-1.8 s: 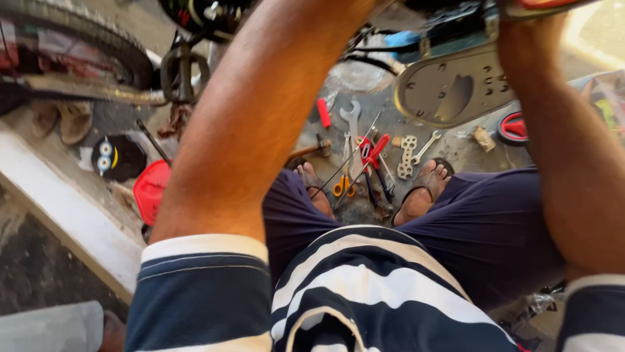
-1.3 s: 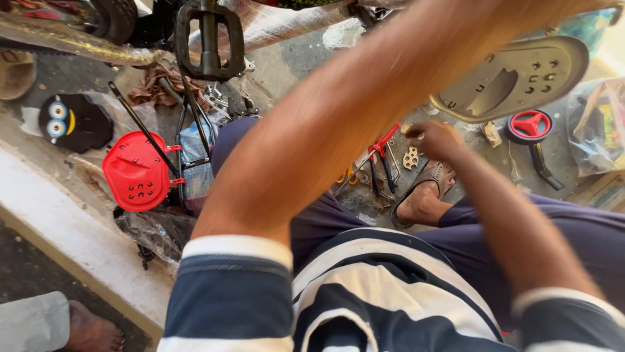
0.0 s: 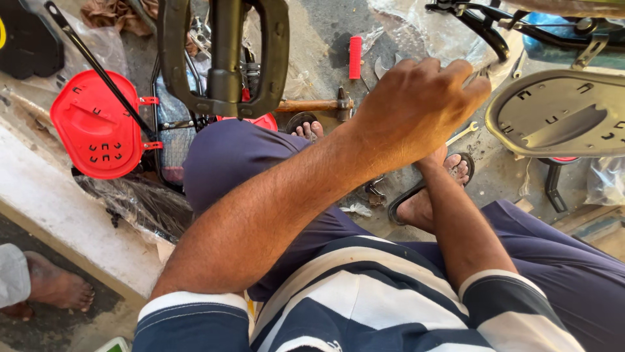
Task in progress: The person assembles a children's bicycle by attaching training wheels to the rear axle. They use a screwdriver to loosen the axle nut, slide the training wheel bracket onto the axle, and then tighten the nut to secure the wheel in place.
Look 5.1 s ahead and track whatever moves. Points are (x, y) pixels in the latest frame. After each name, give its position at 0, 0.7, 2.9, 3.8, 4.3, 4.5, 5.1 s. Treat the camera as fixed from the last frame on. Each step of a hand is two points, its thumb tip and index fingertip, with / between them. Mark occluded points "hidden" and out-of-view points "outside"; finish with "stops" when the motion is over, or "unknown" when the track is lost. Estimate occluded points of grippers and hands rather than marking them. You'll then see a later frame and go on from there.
left hand: (459, 103)/(468, 92) (531, 156)/(580, 104) (505, 122)/(549, 57) (479, 98)/(499, 60) (472, 99)/(498, 64) (473, 106)/(498, 71) unknown
right hand: (410, 138)/(420, 130) outside (594, 177)/(623, 183) (362, 145)/(367, 138) (361, 144)/(364, 135) (364, 138)/(367, 128) outside

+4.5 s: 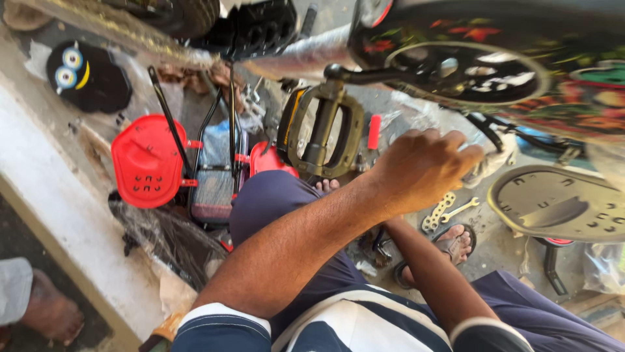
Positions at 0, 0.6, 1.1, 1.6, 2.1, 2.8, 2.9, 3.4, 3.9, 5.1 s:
left hand: (458, 176)/(475, 153) outside outside outside outside outside outside outside outside unknown
right hand: (364, 194)/(367, 186) outside outside outside outside outside outside outside outside outside

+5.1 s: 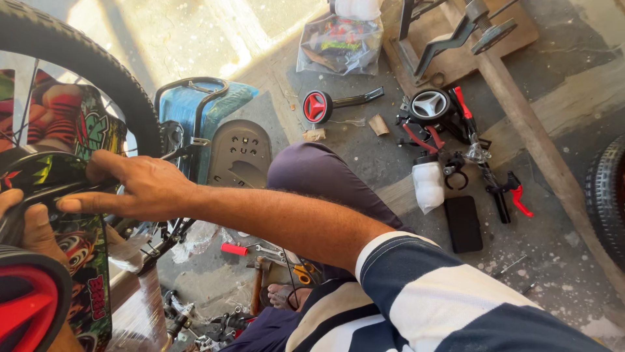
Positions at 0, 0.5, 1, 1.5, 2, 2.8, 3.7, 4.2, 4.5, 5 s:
large red-hub training wheel with bracket: (21, 303) (19, 321) (91, 186) (70, 248) (108, 245) (25, 240) (34, 214) (98, 201) (138, 230) (168, 201)
right hand: (73, 221)/(97, 180) (86, 215)/(109, 174) (106, 171)/(87, 146) (79, 186)/(75, 158) (95, 175)/(91, 159) (55, 200)/(40, 180) (59, 223)/(36, 181) (66, 207)/(56, 158) (70, 205)/(71, 170) (80, 191)/(87, 165)

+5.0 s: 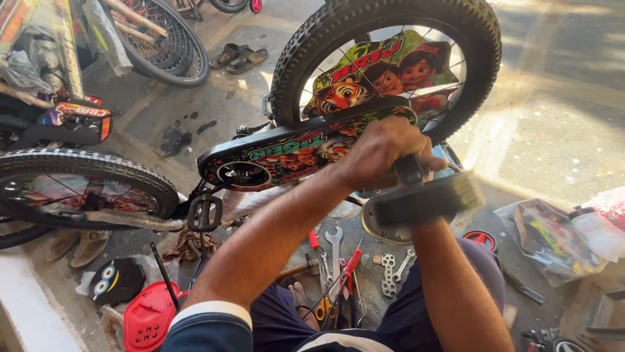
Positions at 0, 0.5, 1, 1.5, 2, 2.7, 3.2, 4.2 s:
large red-hub training wheel with bracket: (426, 200) (430, 194) (414, 135) (389, 137) (415, 131) (411, 129) (414, 130) (411, 152)
left hand: (413, 150)/(410, 140) (443, 158)/(416, 154) (411, 137)/(406, 128) (399, 123)/(402, 94) (402, 117)/(392, 97) (403, 116)/(390, 93) (402, 118)/(388, 94) (399, 126)/(406, 98)
right hand: (395, 147)/(405, 141) (415, 148)/(404, 140) (387, 157)/(396, 147) (397, 156)/(398, 144) (386, 156)/(387, 150) (384, 149)/(396, 142) (387, 147)/(400, 140) (412, 145)/(407, 132)

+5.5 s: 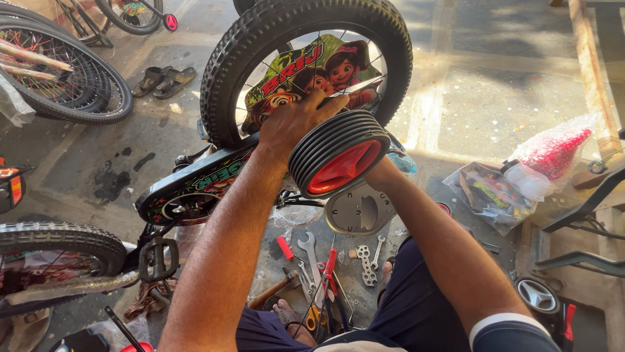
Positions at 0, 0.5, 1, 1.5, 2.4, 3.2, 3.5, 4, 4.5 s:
large red-hub training wheel with bracket: (339, 155) (342, 159) (351, 155) (354, 149) (387, 145) (410, 173) (394, 139) (403, 146) (382, 123)
left hand: (338, 131)/(343, 96) (343, 129)/(343, 94) (347, 129)/(346, 94) (343, 126)/(346, 94) (340, 134)/(354, 97) (347, 146)/(355, 97) (355, 141)/(360, 93) (361, 133)/(365, 87) (340, 133)/(344, 95)
right hand: (345, 159)/(342, 144) (375, 143)/(363, 139) (372, 132)/(358, 125) (360, 142)/(348, 137) (345, 149)/(339, 147) (358, 134)/(352, 136) (350, 131)/(344, 137) (346, 120)/(342, 137) (370, 148)/(366, 139)

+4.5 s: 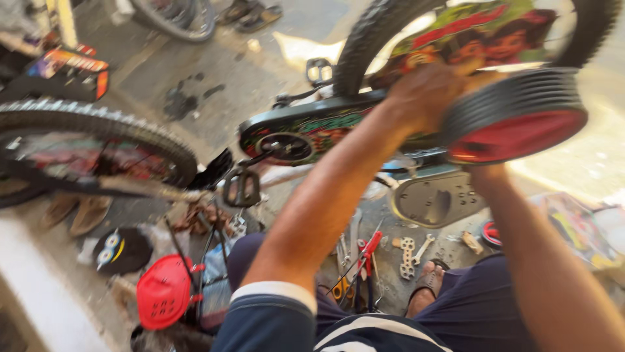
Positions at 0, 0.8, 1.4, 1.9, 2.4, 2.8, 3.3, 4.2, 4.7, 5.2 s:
large red-hub training wheel with bracket: (515, 117) (409, 2) (484, 184) (604, 251) (596, 272) (596, 272) (596, 272) (567, 260) (538, 261) hidden
silver-hub training wheel with bracket: (600, 346) (600, 346) (600, 346) (567, 339) (543, 334) (535, 319) (615, 346) (356, 247) (333, 250) (381, 221)
left hand: (476, 114)/(503, 72) (543, 72)/(521, 70) (517, 240)/(509, 217) (504, 240)/(492, 226) (385, 264)/(377, 259) (399, 262)/(393, 256) (413, 259)/(411, 250) (382, 264)/(387, 250) (346, 268)/(358, 258) (388, 251)/(409, 244)
right hand: (474, 141)/(470, 130) (497, 118)/(462, 138) (565, 234)/(543, 203) (575, 280)/(584, 280) (518, 334)/(542, 340) (517, 328)/(531, 329) (602, 343)/outside (529, 263)/(539, 276) (502, 288)/(501, 293) (570, 261)/(570, 258)

